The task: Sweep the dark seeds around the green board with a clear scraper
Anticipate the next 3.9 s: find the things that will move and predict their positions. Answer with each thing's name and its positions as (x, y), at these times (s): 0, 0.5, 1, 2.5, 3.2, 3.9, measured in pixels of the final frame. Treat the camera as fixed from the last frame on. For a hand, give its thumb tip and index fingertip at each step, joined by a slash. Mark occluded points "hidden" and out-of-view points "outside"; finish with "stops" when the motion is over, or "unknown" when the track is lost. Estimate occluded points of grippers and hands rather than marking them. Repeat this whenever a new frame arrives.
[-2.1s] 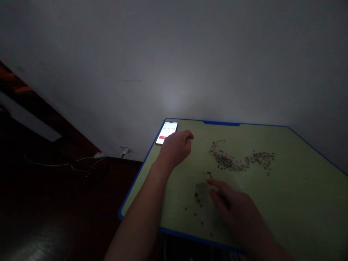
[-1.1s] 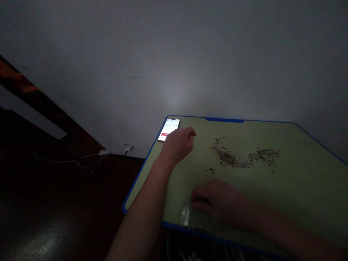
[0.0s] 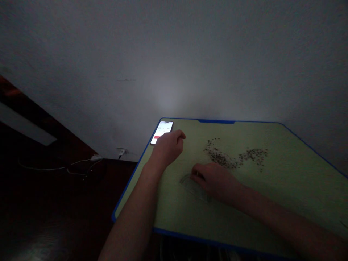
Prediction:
clear plastic protractor scraper: (192, 186) (225, 149) (272, 144) (230, 164) (282, 157) (229, 139)
pile of dark seeds: (232, 157) (226, 153) (241, 153) (216, 151) (228, 150) (216, 147)
right hand: (193, 175)/(194, 178) (225, 141)/(225, 144) (277, 136)/(275, 142) (229, 158)/(229, 161) (286, 148)/(284, 154) (232, 131)/(232, 135)

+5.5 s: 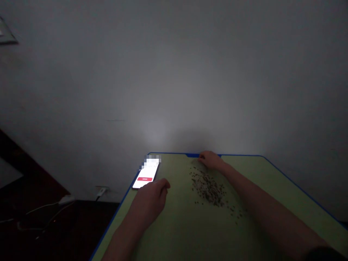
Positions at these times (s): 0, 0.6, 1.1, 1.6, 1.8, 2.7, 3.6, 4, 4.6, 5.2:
clear plastic protractor scraper: hidden (184, 189) (206, 192) (215, 213) (210, 217) (215, 230) (206, 231) (204, 228) (192, 225) outside
pile of dark seeds: (209, 189) (207, 196) (210, 200) (209, 194) stops

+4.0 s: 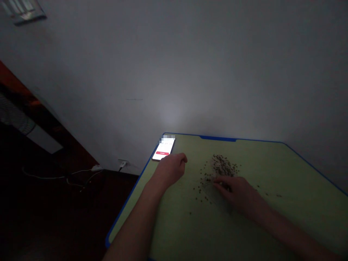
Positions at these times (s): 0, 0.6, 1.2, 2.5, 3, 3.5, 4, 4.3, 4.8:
clear plastic protractor scraper: (215, 194) (204, 191) (192, 226) (199, 242) (213, 206) (218, 165) (268, 159) (281, 165) (241, 151)
pile of dark seeds: (222, 168) (222, 168) (222, 168) (222, 168) (222, 168) (222, 169) (245, 170) stops
right hand: (216, 184)/(211, 185) (206, 181)/(203, 184) (192, 214)/(190, 218) (207, 235)/(203, 236) (217, 201)/(216, 203) (219, 156)/(220, 159) (269, 151)/(269, 157) (285, 157)/(285, 163) (242, 146)/(244, 146)

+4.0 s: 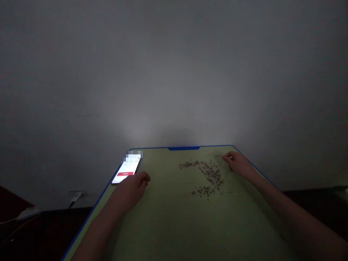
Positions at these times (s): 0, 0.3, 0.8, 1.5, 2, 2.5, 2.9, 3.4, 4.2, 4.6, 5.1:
clear plastic protractor scraper: (223, 164) (233, 167) (205, 159) (173, 183) (170, 165) (152, 176) (163, 196) (201, 203) (204, 233) (198, 230) (193, 234)
pile of dark seeds: (210, 177) (210, 177) (210, 177) (189, 188) (200, 189) stops
left hand: (145, 181)/(149, 183) (145, 181)/(149, 184) (143, 182)/(148, 185) (143, 182)/(148, 183) (130, 171)/(137, 169) (124, 172)/(131, 169) (128, 172)/(134, 169) (133, 172)/(139, 170) (135, 173)/(142, 170) stops
right hand: (223, 157)/(224, 162) (234, 159)/(236, 164) (205, 154)/(207, 154) (172, 177)/(174, 177) (173, 165)/(172, 166) (152, 172)/(152, 175) (172, 192)/(171, 195) (202, 199)/(199, 200) (206, 225)/(204, 230) (200, 221)/(198, 226) (195, 223)/(194, 228)

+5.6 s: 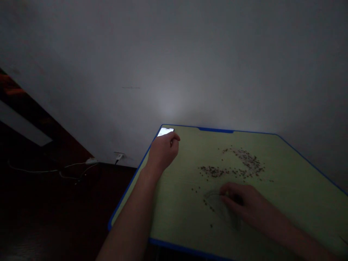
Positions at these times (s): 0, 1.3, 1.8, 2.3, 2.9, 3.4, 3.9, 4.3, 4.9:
clear plastic protractor scraper: (221, 205) (199, 231) (207, 205) (168, 211) (181, 216) (210, 164) (254, 158) (283, 153) (265, 157)
pile of dark seeds: (239, 167) (239, 167) (239, 167) (239, 167) (239, 167) (244, 159) (251, 162) stops
left hand: (174, 141)/(179, 141) (175, 142)/(180, 143) (174, 141)/(179, 142) (172, 141)/(177, 142) (173, 141)/(178, 142) (173, 140)/(175, 142) (176, 143)/(177, 145) (179, 147)/(179, 150) (183, 148)/(185, 152)
right hand: (224, 197)/(220, 200) (204, 222)/(200, 225) (208, 198)/(206, 202) (172, 202)/(170, 204) (186, 214)/(186, 216) (213, 159)/(213, 160) (255, 150)/(256, 154) (288, 148)/(287, 151) (268, 154)/(266, 157)

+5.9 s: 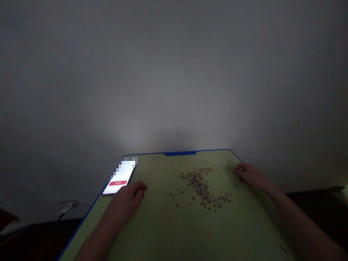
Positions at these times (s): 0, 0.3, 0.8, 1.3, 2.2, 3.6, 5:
clear plastic protractor scraper: (232, 175) (223, 167) (193, 164) (173, 195) (214, 219) (203, 247) outside
pile of dark seeds: (201, 188) (201, 188) (201, 188) (194, 196) (196, 199) (199, 199) (199, 199)
right hand: (234, 170)/(234, 174) (222, 162)/(224, 165) (192, 161)/(193, 162) (172, 188)/(171, 189) (213, 211)/(214, 217) (201, 230)/(203, 238) (212, 252)/(211, 256)

